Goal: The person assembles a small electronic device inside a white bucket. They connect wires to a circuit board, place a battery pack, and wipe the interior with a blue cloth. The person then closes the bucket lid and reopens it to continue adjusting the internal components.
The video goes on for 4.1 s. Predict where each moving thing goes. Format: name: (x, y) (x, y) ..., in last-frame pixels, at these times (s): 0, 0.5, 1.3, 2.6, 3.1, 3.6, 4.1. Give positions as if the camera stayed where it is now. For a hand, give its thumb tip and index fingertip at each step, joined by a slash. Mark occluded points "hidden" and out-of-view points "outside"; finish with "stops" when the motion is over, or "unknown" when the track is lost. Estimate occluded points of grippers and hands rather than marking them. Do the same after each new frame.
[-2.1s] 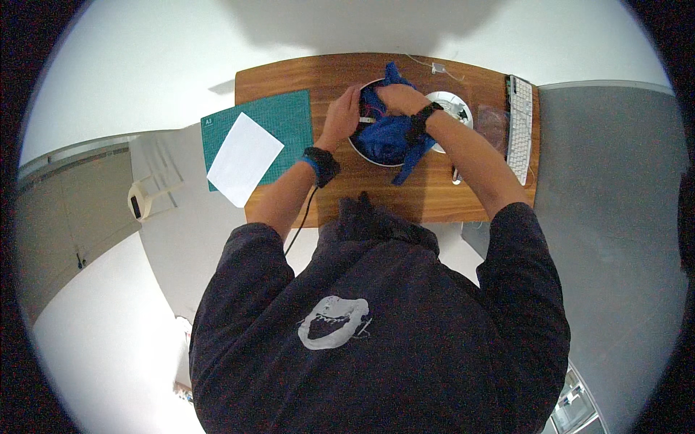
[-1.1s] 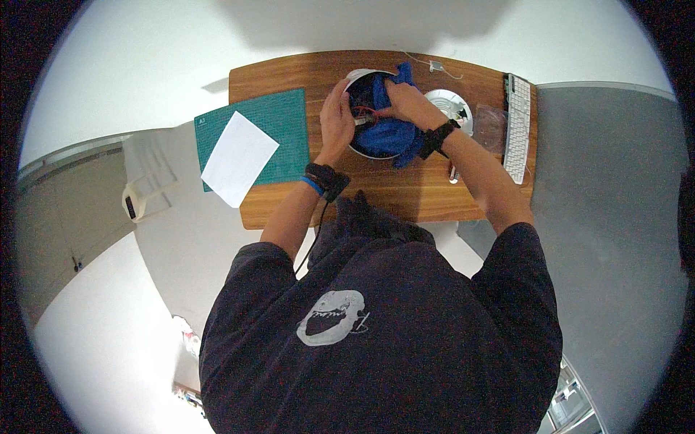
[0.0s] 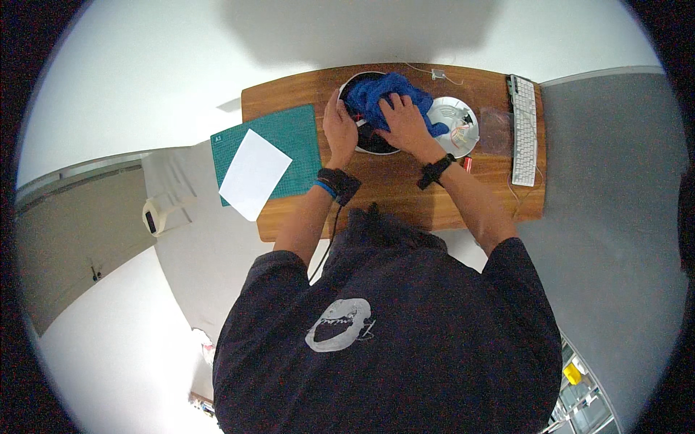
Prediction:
white bucket-shaped appliance body: (375, 112) (354, 108) (341, 119) (345, 124) (346, 125) (346, 125) (339, 124)
blue cloth: (391, 100) (391, 106) (402, 120) (398, 117) stops
left hand: (341, 101)/(339, 90) (320, 108)/(318, 102) (299, 124)/(300, 120) (330, 142)/(323, 126) (326, 145)/(326, 136) (310, 131)/(312, 125) (322, 140)/(318, 135)
right hand: (381, 130)/(382, 99) (398, 125)/(409, 92) (407, 116)/(428, 98) (451, 142)/(461, 136) (459, 146)/(466, 136) (464, 130)/(467, 129) (479, 120)/(478, 118)

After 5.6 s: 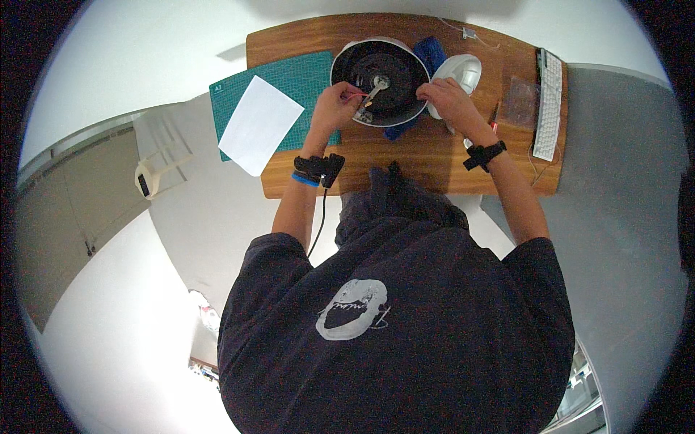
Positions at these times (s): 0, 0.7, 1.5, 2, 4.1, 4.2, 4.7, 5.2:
left hand: (360, 98)/(357, 94) (366, 93)/(363, 87) (378, 92)/(376, 88) (356, 92)/(351, 88) (366, 76)/(360, 69) (365, 70)/(358, 65) (343, 52)/(353, 59) (360, 84)/(349, 69)
right hand: (430, 100)/(421, 94) (432, 95)/(422, 90) (388, 101)/(385, 83) (407, 90)/(410, 87) (389, 84)/(398, 85) (391, 83)/(399, 84) (424, 68)/(428, 60) (451, 73)/(432, 72)

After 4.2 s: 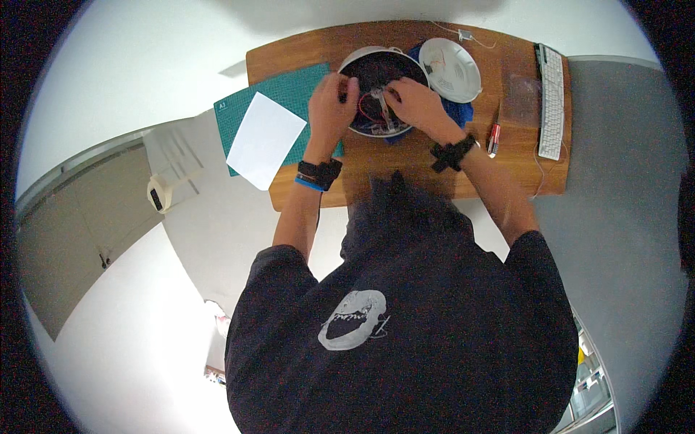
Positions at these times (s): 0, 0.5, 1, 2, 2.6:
left hand: (357, 83)/(351, 78) (337, 65)/(348, 71) (355, 96)/(343, 82) (341, 95)/(336, 85) (346, 80)/(343, 83)
right hand: (384, 93)/(393, 93) (416, 75)/(421, 66) (444, 77)/(426, 77) (409, 70)/(410, 69) (420, 100)/(412, 87)

